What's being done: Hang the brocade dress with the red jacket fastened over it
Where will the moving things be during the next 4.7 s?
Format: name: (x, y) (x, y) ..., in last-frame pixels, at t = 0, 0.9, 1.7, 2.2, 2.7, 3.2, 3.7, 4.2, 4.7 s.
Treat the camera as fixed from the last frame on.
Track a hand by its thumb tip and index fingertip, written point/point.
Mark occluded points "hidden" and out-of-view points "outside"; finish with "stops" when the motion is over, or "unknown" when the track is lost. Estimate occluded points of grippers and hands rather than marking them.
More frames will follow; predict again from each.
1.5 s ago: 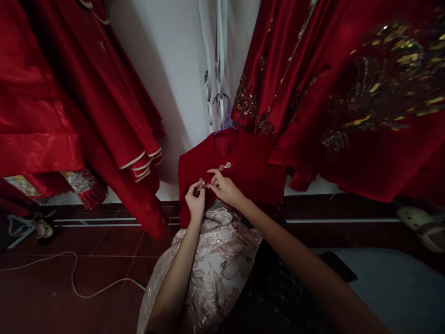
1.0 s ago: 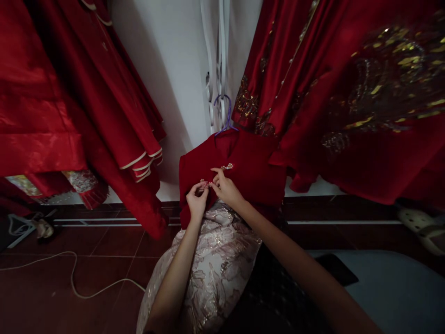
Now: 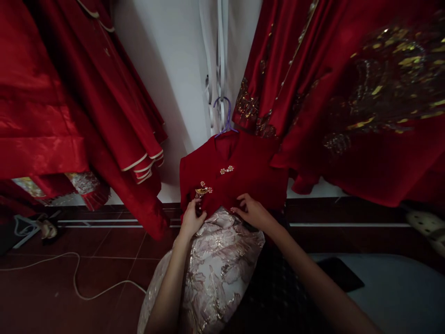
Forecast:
left hand: (205, 211)/(202, 202) (219, 216)/(215, 210) (224, 218)/(223, 218) (222, 218)/(223, 218) (219, 218)/(219, 218) (223, 217)/(222, 215) (225, 218)/(224, 215) (224, 217)/(222, 217) (208, 188)/(210, 189)
right hand: (235, 209)/(237, 200) (235, 210)/(239, 207) (228, 212)/(226, 211) (228, 213)/(226, 211) (230, 212)/(229, 210) (241, 200)/(239, 200) (231, 214)/(228, 212) (230, 216)/(228, 213) (237, 216)/(234, 214)

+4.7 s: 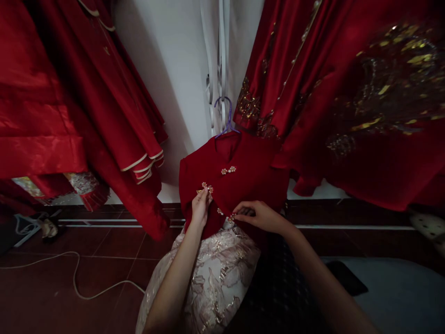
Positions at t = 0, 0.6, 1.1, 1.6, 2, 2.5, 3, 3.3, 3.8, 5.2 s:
red jacket with flower clasps: (235, 180) (237, 183) (239, 183) (236, 185) (231, 154) (230, 157) (194, 203) stops
pale pink brocade dress: (212, 275) (212, 275) (212, 275) (212, 275) (212, 275) (212, 275) (216, 246) (214, 244) (217, 250) (215, 246)
left hand: (208, 190)/(210, 190) (227, 180)/(226, 178) (233, 172)/(233, 170) (231, 171)/(232, 169) (199, 164)/(199, 167) (193, 162)/(194, 161) (197, 158)/(194, 167) (184, 169)/(185, 174) (232, 177)/(232, 178) (202, 170)/(205, 173)
right hand: (237, 218)/(234, 216) (252, 225)/(247, 223) (252, 224)/(248, 223) (234, 160)/(227, 155) (242, 156)/(259, 152) (269, 161)/(276, 164) (280, 149)/(277, 149) (301, 168)/(301, 166) (286, 176)/(283, 177) (271, 140)/(272, 138)

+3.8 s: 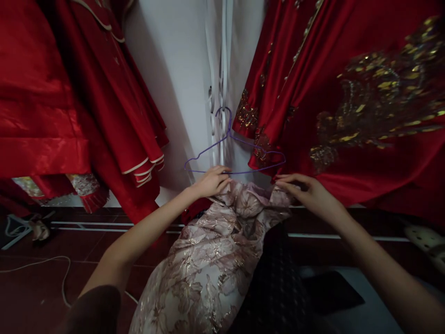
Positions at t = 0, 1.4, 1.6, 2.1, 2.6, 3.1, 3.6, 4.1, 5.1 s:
red jacket with flower clasps: (195, 210) (195, 210) (195, 210) (195, 210) (185, 202) (177, 196) (194, 186) (188, 185) (216, 169)
pale pink brocade dress: (216, 254) (210, 248) (211, 249) (210, 250) (212, 247) (214, 246) (217, 247) (211, 247) (205, 249)
left hand: (231, 183)/(231, 184) (202, 175)/(205, 178) (187, 177)/(189, 185) (188, 169)/(193, 172) unknown
right hand: (282, 183)/(280, 184) (268, 149)/(270, 146) (272, 145)/(274, 144) (271, 146)/(274, 146) (270, 146)/(275, 147) (270, 147)/(274, 147) (265, 148)/(271, 154) (231, 171)/(224, 177) (320, 146)/(327, 146)

